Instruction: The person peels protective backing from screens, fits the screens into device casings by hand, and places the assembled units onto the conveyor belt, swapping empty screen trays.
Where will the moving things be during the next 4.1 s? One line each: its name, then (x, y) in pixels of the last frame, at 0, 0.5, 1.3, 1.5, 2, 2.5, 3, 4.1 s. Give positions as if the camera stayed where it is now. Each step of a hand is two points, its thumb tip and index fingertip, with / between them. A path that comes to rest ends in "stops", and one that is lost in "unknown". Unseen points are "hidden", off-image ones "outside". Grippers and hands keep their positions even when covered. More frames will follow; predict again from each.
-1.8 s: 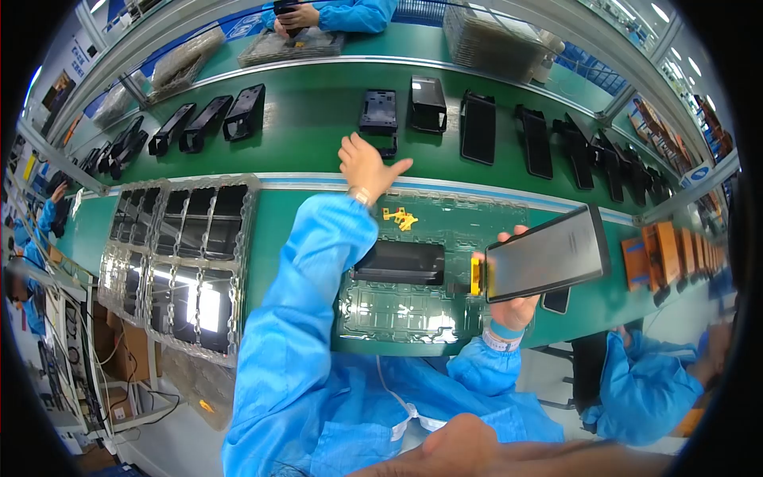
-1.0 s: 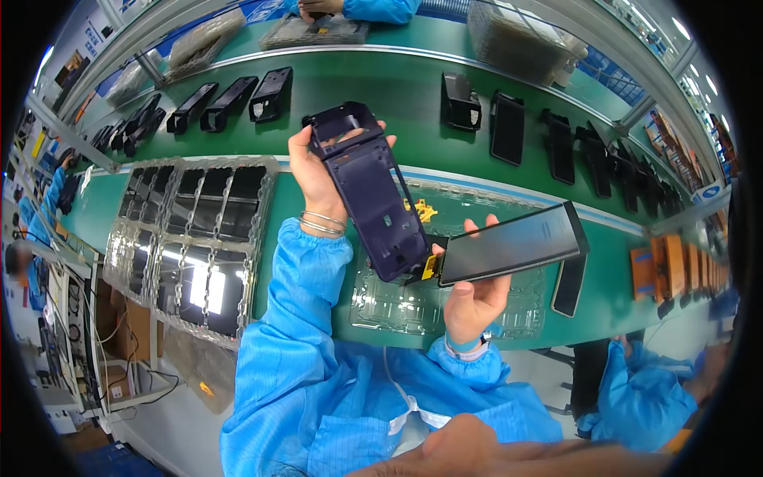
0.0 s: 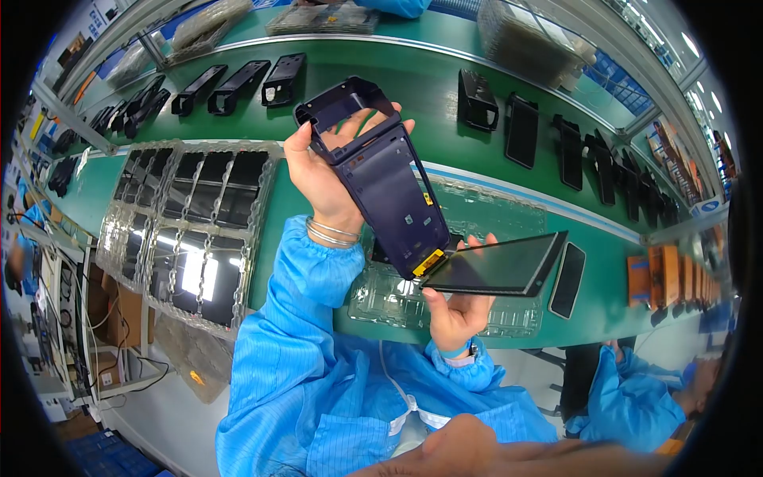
screen with yellow flex cable: (495, 266) (478, 251) (411, 222) (427, 204) (492, 218) (497, 214) (439, 131) (486, 116)
dark blue device casing: (379, 181) (378, 179) (393, 183) (413, 177) (485, 201) (504, 193) (439, 123) (486, 110)
screen with yellow flex cable: (384, 250) (384, 250) (384, 250) (384, 250) (384, 250) (384, 250) (411, 246) (463, 253)
left hand: (298, 121)/(361, 90) (291, 125)/(358, 85) (337, 138)/(403, 103) (437, 184)/(405, 136) (462, 233)/(449, 172) (450, 274)/(448, 258) (414, 154)/(413, 157) (443, 180)/(437, 178)
right hand: (417, 290)/(470, 249) (415, 281)/(466, 238) (409, 281)/(424, 238) (413, 271)/(431, 231) (526, 249)/(463, 213) (460, 246)/(491, 202) (425, 271)/(422, 235) (491, 240)/(443, 238)

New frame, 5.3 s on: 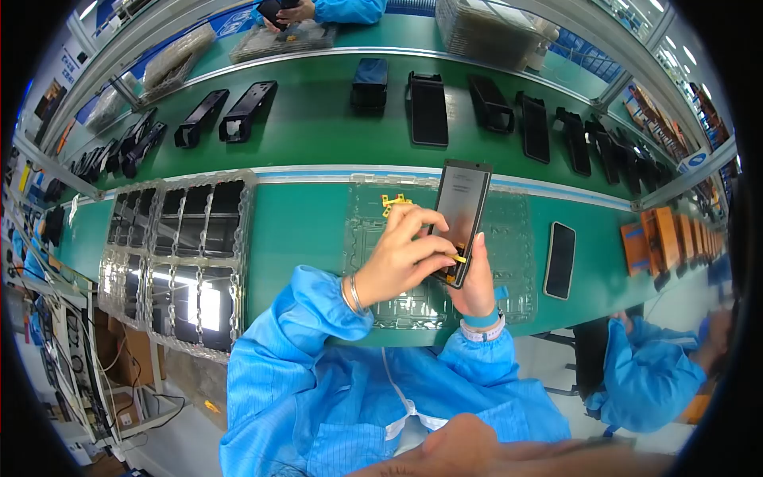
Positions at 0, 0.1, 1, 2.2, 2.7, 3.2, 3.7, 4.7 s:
screen with yellow flex cable: (459, 222) (458, 223) (529, 234) (496, 256) (496, 273) (462, 279) (380, 229) (405, 223)
dark blue device casing: (248, 111) (248, 111) (248, 111) (341, 198) (337, 197) (341, 197) (352, 198) (398, 193)
left hand: (446, 264)/(448, 255) (450, 266)/(453, 257) (297, 127)/(253, 121) (276, 139)/(328, 114) (260, 145)/(317, 111) (253, 157)/(309, 112) (286, 173)/(354, 120) (402, 212)/(371, 167)
right hand: (483, 231)/(441, 219) (481, 234)/(440, 220) (510, 278)/(512, 214) (451, 283)/(502, 229) (431, 283)/(494, 237) (396, 298)/(446, 241) (392, 288)/(401, 246) (392, 286)/(410, 219)

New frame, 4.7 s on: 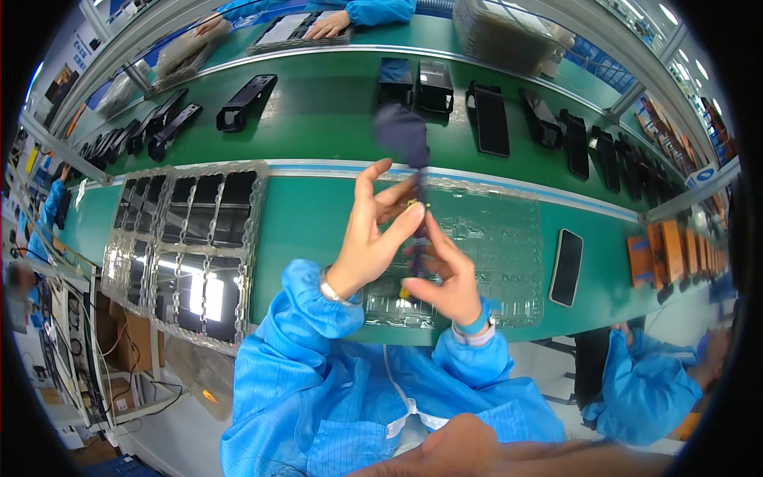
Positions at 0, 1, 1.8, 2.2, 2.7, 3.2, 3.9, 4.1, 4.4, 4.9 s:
screen with yellow flex cable: (420, 221) (430, 188) (391, 110) stops
dark blue device casing: (415, 191) (433, 170) (391, 104) stops
empty clear plastic tray: (453, 253) (453, 253) (441, 259) (360, 262) (159, 406) (201, 368) (195, 363) stops
clear tray of screens: (200, 249) (200, 249) (200, 249) (200, 249) (207, 263) (224, 259) (297, 256) (319, 271) (394, 269) (433, 255)
left hand: (418, 210)/(389, 163) (400, 235)/(408, 223) (384, 219)/(356, 207) (282, 283)/(238, 251) (207, 454)/(209, 454) (212, 406)/(218, 414) (198, 376)/(194, 376) (240, 349)/(224, 329) (293, 322)/(278, 302) (339, 292)/(325, 267)
right hand: (404, 283)/(424, 217) (431, 242)/(428, 235) (530, 270)/(549, 249) (515, 250)/(528, 228) (258, 174)/(250, 157) (261, 181)/(262, 164) (393, 254)/(397, 240) (446, 277)/(451, 262) (503, 317)/(509, 303) (535, 303)/(541, 291)

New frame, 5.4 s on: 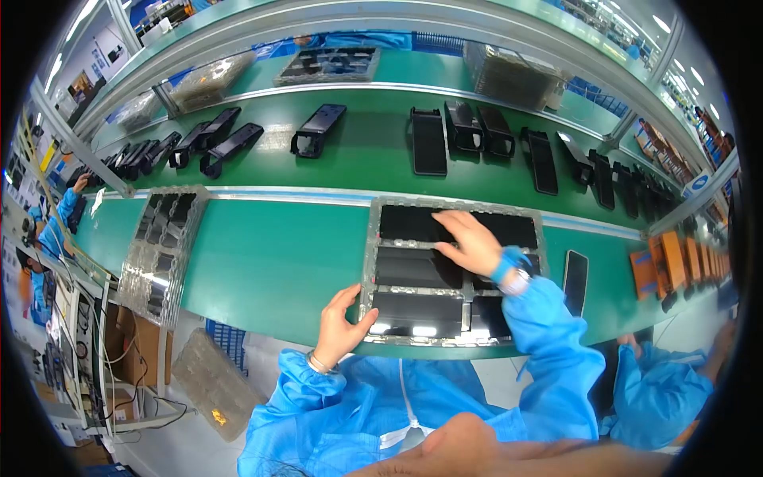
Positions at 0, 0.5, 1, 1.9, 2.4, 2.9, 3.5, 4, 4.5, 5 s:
screen with yellow flex cable: (417, 224) (411, 212) (449, 301) (457, 275) (482, 264) (492, 244) (484, 240) (496, 237) (552, 245) (540, 252)
left hand: (374, 310)/(361, 286) (370, 242)/(371, 223) (422, 252)/(420, 249) (449, 222)/(453, 211) (435, 204)/(432, 201) (469, 273)/(474, 261) (478, 288)/(479, 268) (467, 287)/(472, 267) (421, 225)/(408, 213) (374, 153)/(333, 136)
right hand: (440, 246)/(437, 215) (427, 235)/(422, 201) (464, 282)/(433, 302) (482, 272)/(443, 280) (511, 262)/(468, 255) (506, 263)/(473, 250) (495, 264)/(465, 250) (511, 259)/(476, 242) (558, 272)/(541, 235) (504, 286)/(537, 242)

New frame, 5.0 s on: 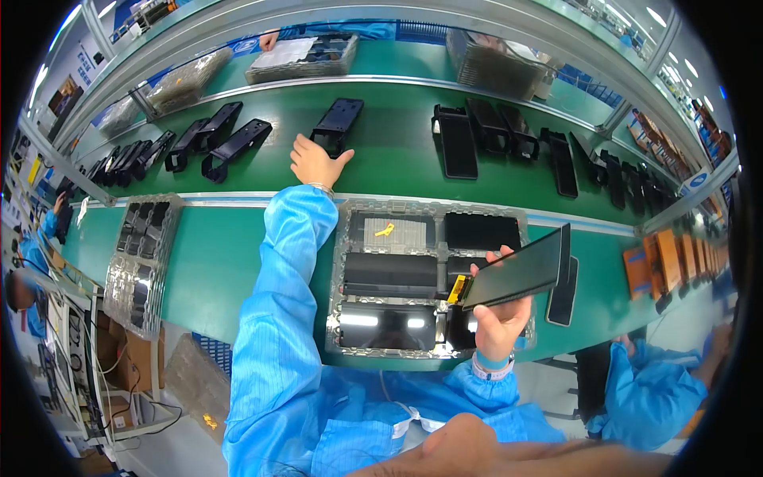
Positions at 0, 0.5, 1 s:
dark blue device casing: (336, 125) (311, 137) (328, 249)
screen with yellow flex cable: (517, 270) (503, 267) (486, 292)
left hand: (344, 152)/(300, 137) (259, 135)/(265, 125) (272, 166)/(321, 134)
right hand: (476, 306)/(516, 254) (469, 313)/(494, 257) (429, 325)/(486, 273)

